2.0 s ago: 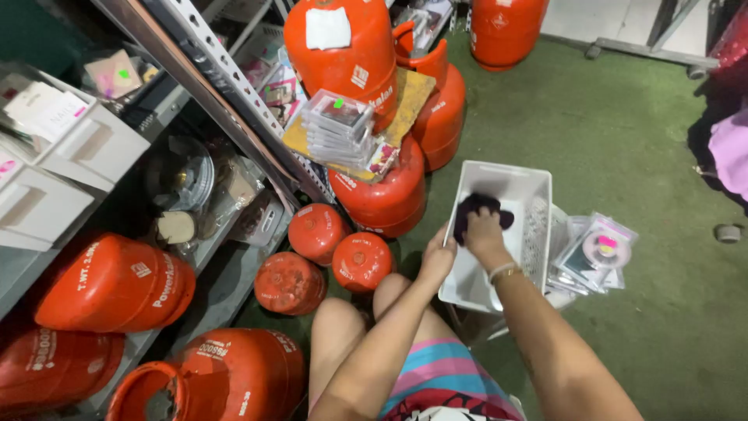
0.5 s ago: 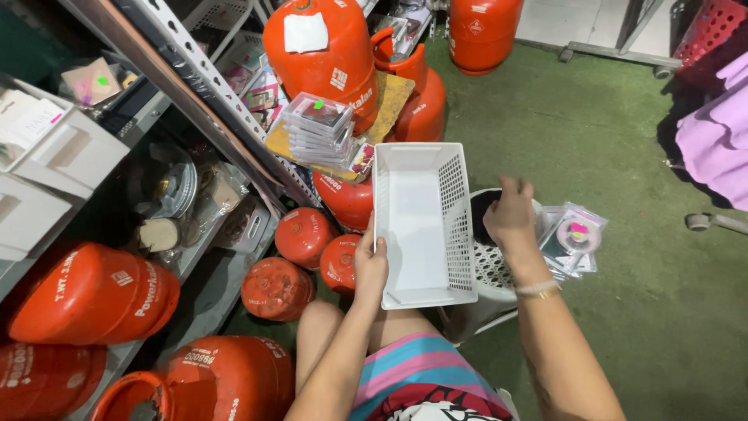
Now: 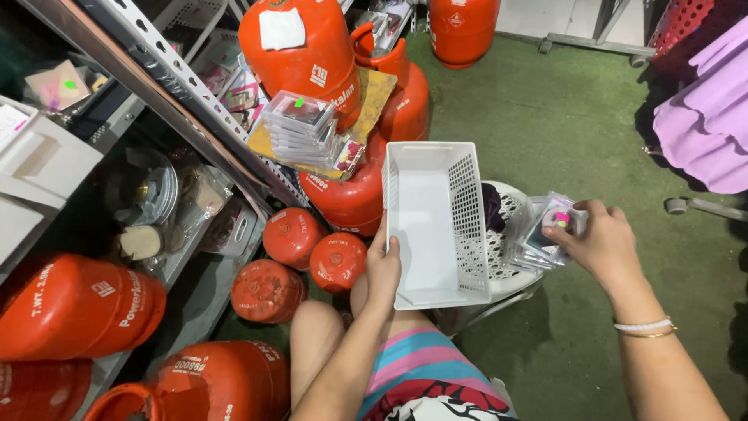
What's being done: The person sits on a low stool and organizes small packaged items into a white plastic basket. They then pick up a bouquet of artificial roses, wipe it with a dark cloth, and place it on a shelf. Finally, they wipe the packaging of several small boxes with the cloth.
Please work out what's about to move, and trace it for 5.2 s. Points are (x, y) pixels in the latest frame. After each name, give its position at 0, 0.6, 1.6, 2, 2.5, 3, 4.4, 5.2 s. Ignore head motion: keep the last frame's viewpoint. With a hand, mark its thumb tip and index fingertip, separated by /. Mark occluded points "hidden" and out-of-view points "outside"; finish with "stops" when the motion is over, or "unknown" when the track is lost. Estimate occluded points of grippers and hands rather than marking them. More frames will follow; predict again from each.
white perforated plastic basket: (436, 225) (437, 214) (450, 224) (454, 228) (456, 237) (455, 237) (453, 240) (449, 245)
tape roll with pink sticker: (561, 221) (481, 244) (459, 303) stops
small stack of clear eyelash cases: (547, 234) (547, 234) (549, 227) (548, 227) (553, 200) (446, 204) (441, 211) (427, 199)
left hand: (394, 239)/(385, 212) (394, 229)/(386, 205) (405, 236)/(398, 210) (408, 238)/(403, 212) (412, 244)/(408, 217) (415, 242)/(411, 221) (430, 205)/(406, 177) (406, 233)/(405, 208)
right hand: (546, 233)/(578, 209) (496, 252)/(484, 234) (559, 242)/(556, 194) (557, 232)/(551, 207) (571, 193)/(562, 166) (455, 206)/(461, 181) (445, 219)/(448, 200) (427, 198)/(427, 179)

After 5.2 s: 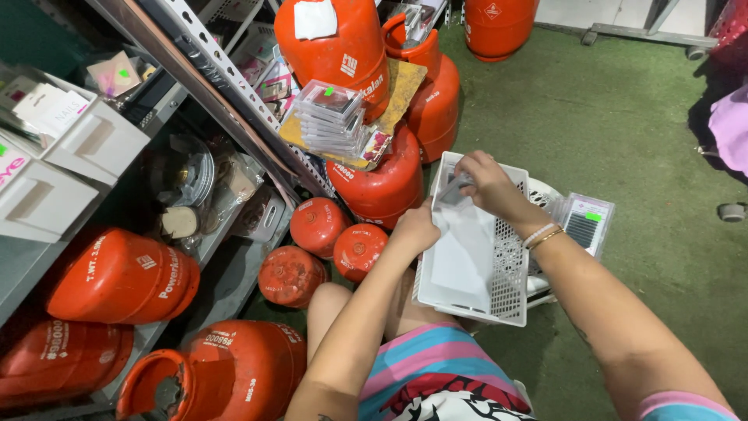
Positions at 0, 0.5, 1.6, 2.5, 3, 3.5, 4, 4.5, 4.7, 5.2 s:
small stack of clear eyelash cases: (583, 226) (583, 226) (582, 231) (477, 203) (440, 206) stops
small stack of clear eyelash cases: hidden hidden hidden (567, 234) (567, 234) (567, 234) (567, 235) (569, 231) (589, 213) (451, 226)
left hand: (431, 225)/(431, 200) (430, 235)/(426, 210) (428, 234)/(436, 223) (434, 232)/(434, 214) stops
right hand: (454, 191)/(455, 172) (457, 194)/(469, 160) (582, 252)/(587, 185) (481, 216)/(480, 168) (443, 216)/(468, 156) (528, 181)/(538, 150) (558, 239)/(587, 206) (565, 235)/(593, 206) (593, 221)/(625, 187) (447, 240)/(457, 178)

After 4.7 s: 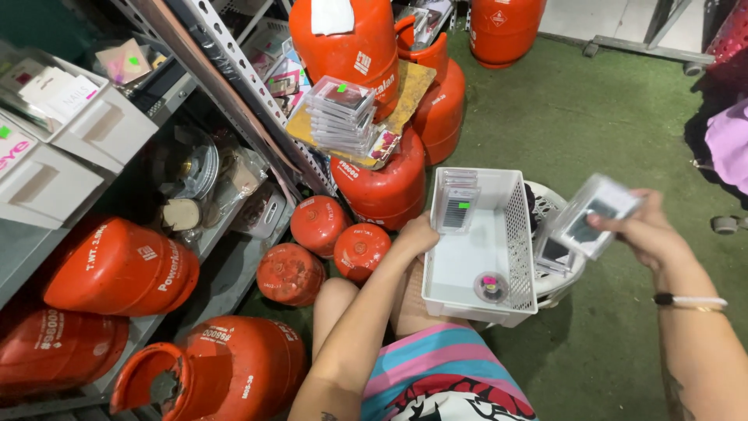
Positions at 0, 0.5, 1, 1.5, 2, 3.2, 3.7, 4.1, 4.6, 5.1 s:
white perforated plastic basket: (480, 246) (481, 245) (481, 244) (481, 246) (477, 243) (482, 242) (483, 244) (482, 244) (495, 240) (488, 242)
tape roll with pink sticker: (490, 287) (490, 287) (490, 287) (490, 287) (490, 287) (490, 287) (487, 284) (481, 289) stops
small stack of clear eyelash cases: (594, 218) (456, 227) (455, 221) (459, 227) (459, 225) (467, 212) stops
small stack of clear eyelash cases: (555, 251) (555, 251) (555, 251) (555, 251) (555, 251) (473, 235) (459, 248) (459, 248) (471, 246) (465, 250)
left hand: (446, 233)/(439, 220) (439, 235)/(436, 219) (439, 234)/(435, 215) (440, 243)/(446, 192) (441, 242)/(444, 191) (440, 241)/(441, 190) (447, 252)/(455, 209) (442, 250)/(450, 207) (448, 248)/(459, 206) (453, 262)/(457, 214)
right hand: (595, 227)/(626, 195) (450, 242)/(462, 181) (445, 238)/(482, 183) (441, 230)/(472, 198) (445, 227)/(481, 193) (461, 246)/(481, 214) (482, 287)/(488, 256) (485, 292)/(483, 279) (482, 254)/(503, 223) (475, 247)/(491, 231)

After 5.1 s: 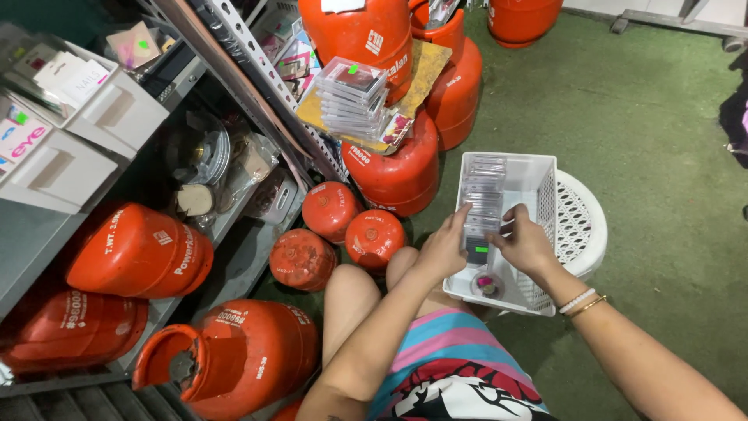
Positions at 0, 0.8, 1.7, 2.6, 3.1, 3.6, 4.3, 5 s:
tall stack of clear eyelash cases: (352, 94) (352, 94) (352, 94) (347, 94) (350, 90) (348, 96) (347, 100) (546, 148)
left hand: (466, 252)/(471, 203) (473, 246)/(485, 223) (480, 234)/(486, 228) (457, 230)/(446, 186) (348, 115)/(346, 118) (341, 83)/(351, 105) (356, 66)/(330, 92) (550, 200)/(522, 139)
right hand: (489, 237)/(507, 221) (477, 294)/(476, 276) (494, 258)/(500, 242) (365, 118)/(393, 56) (354, 115)/(339, 53) (354, 119)/(339, 61) (363, 149)/(334, 49) (549, 185)/(552, 95)

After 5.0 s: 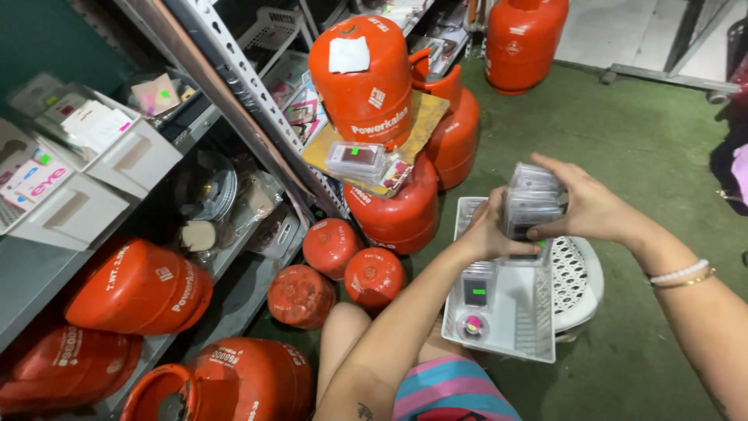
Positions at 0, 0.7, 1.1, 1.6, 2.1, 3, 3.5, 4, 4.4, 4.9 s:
tall stack of clear eyelash cases: (533, 202) (530, 233) (524, 248) (526, 226) stops
short stack of clear eyelash cases: (356, 160) (356, 160) (356, 160) (356, 160) (355, 156) (417, 179) (532, 276) (529, 296) (518, 290) hidden
left hand: (538, 253)/(511, 193) (502, 277)/(501, 225) (510, 282)/(506, 218) (465, 208)/(438, 172) (349, 124)/(352, 150) (436, 200)/(407, 152) (516, 334)/(514, 240) (498, 318)/(513, 253) (407, 189)/(384, 183) (370, 168)/(339, 179)
right hand: (536, 239)/(535, 156) (525, 250)/(539, 194) (528, 271)/(537, 197) (484, 227)/(498, 177) (365, 131)/(378, 145) (412, 185)/(401, 95) (545, 298)/(524, 219) (538, 326)/(519, 241) (517, 309)/(517, 231) (403, 167)/(422, 155)

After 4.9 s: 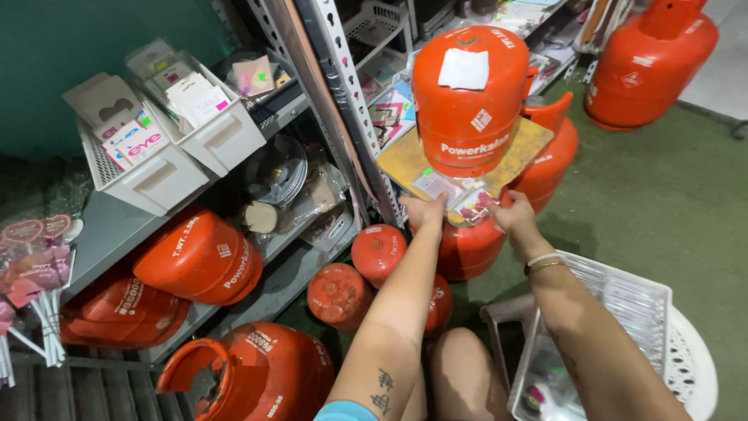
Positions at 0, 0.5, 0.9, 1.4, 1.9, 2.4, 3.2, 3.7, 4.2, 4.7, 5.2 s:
flat eyelash packet with green sticker: (436, 185) (433, 187) (432, 184) (413, 177) (502, 216) (613, 409) (600, 418) outside stops
left hand: (447, 193)/(409, 196) (439, 198)/(414, 204) (456, 201)/(410, 189) (412, 190)/(402, 190) (493, 246)/(477, 225) (546, 395)/(559, 396) (557, 396)/(560, 403) (552, 400)/(550, 409) (558, 399)/(554, 409) (554, 399)/(551, 410) (552, 399)/(548, 410)
right hand: (487, 201)/(511, 191) (485, 203)/(494, 190) (487, 199)/(484, 197) (486, 200)/(489, 195) (520, 216)/(539, 164) outside/(653, 398) outside/(635, 417) (565, 373)/(570, 344) (569, 379)/(570, 372) (564, 375)/(560, 370) (567, 359)/(569, 352)

